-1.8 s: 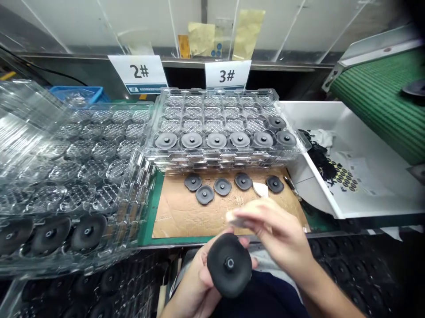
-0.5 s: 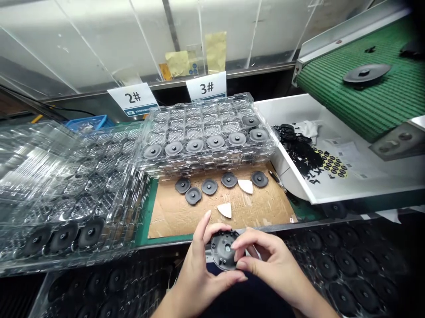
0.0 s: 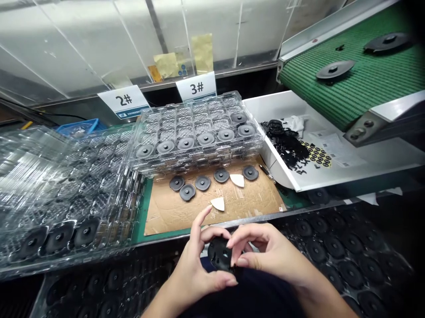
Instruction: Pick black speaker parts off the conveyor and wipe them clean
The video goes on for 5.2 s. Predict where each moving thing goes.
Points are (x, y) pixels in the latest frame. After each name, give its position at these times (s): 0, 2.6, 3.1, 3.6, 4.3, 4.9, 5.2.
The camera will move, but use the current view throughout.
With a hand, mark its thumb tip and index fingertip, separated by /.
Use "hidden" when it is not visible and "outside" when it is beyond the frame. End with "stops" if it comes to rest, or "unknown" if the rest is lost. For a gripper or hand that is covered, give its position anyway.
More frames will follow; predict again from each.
black round speaker part: (335, 70) hidden (330, 93) (199, 226) (151, 230) (172, 216) (172, 217)
cream triangular sponge: (218, 204) (218, 204) (218, 204) (218, 204) (217, 200) (188, 205) (175, 213)
right hand: (236, 266)/(227, 250) (293, 79)/(303, 55) (298, 97)/(303, 80) (191, 241)/(185, 214) (207, 203)/(208, 195) (180, 204)/(175, 197) (166, 208)/(156, 206)

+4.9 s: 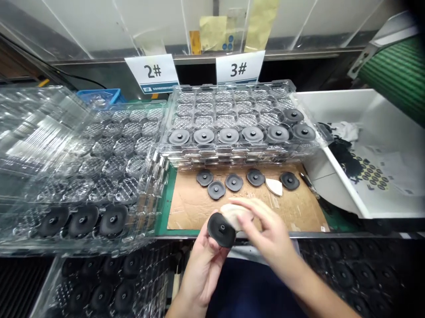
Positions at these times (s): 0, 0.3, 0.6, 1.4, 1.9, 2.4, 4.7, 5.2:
black round speaker part: (221, 230) (226, 233) (243, 220) (239, 209) (233, 234) (246, 274) (217, 263) (237, 277)
cream triangular sponge: (232, 215) (225, 223) (255, 213) (249, 212) (227, 241) (267, 276) (235, 311) (241, 254)
left hand: (214, 237)/(216, 214) (224, 230)/(225, 210) (235, 225)/(237, 203) (224, 214)/(235, 197) (224, 243)/(223, 215) (237, 306)/(233, 236) (218, 281)/(213, 234) (225, 308)/(224, 238)
right hand: (240, 220)/(231, 208) (230, 227)/(216, 220) (260, 220)/(246, 209) (252, 211)/(244, 205) (247, 246)/(231, 235) (280, 286)/(261, 274) (233, 304)/(211, 290) (263, 283)/(241, 264)

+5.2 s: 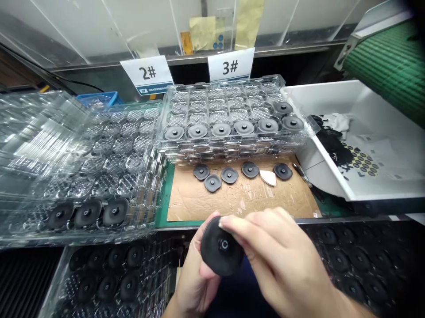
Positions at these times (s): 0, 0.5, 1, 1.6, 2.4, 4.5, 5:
black round speaker part: (222, 246) (211, 240) (202, 236) (189, 229) (196, 239) (261, 110) (261, 110)
black round speaker part: hidden hidden hidden hidden hidden outside (336, 241)
cream triangular sponge: (224, 223) (197, 225) (239, 205) (232, 208) (235, 206) stops
right hand: (242, 245)/(224, 232) (219, 227)/(203, 224) (239, 208)/(231, 201) (235, 205)/(230, 199) (218, 246)/(211, 232) outside (349, 256)/(300, 225)

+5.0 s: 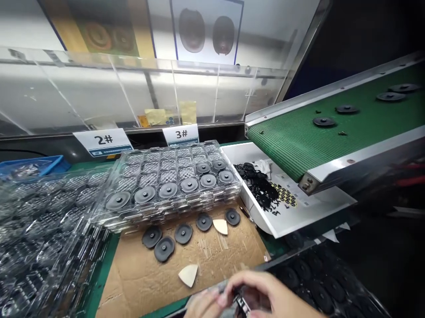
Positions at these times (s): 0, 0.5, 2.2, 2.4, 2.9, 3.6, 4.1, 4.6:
black round speaker part: (240, 303) outside hidden (163, 271) (178, 260) (166, 305) (167, 301) (158, 303)
cream triangular sponge: (189, 275) (189, 275) (141, 297) (195, 254) (211, 254) (160, 283) outside outside
right hand: outside/(222, 291) (189, 303)/(186, 274) (149, 280)/(135, 290) (192, 247)/(185, 244) (209, 254)/(207, 246) (173, 298)/(160, 285) outside/(168, 315) (180, 317)/(164, 305)

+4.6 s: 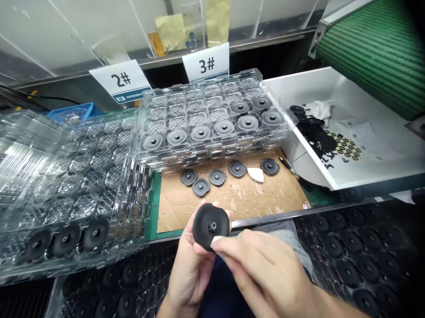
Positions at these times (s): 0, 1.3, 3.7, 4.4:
black round speaker part: (211, 227) (192, 242) hidden (212, 247)
cream triangular sponge: (218, 241) (248, 227) (195, 236) (208, 233)
left hand: (208, 239)/(205, 205) (177, 265)/(192, 219) (216, 243)/(224, 214) (209, 243)/(214, 212)
right hand: (238, 242)/(220, 230) (247, 231)/(239, 214) (225, 231)/(205, 235) (236, 241)/(220, 224)

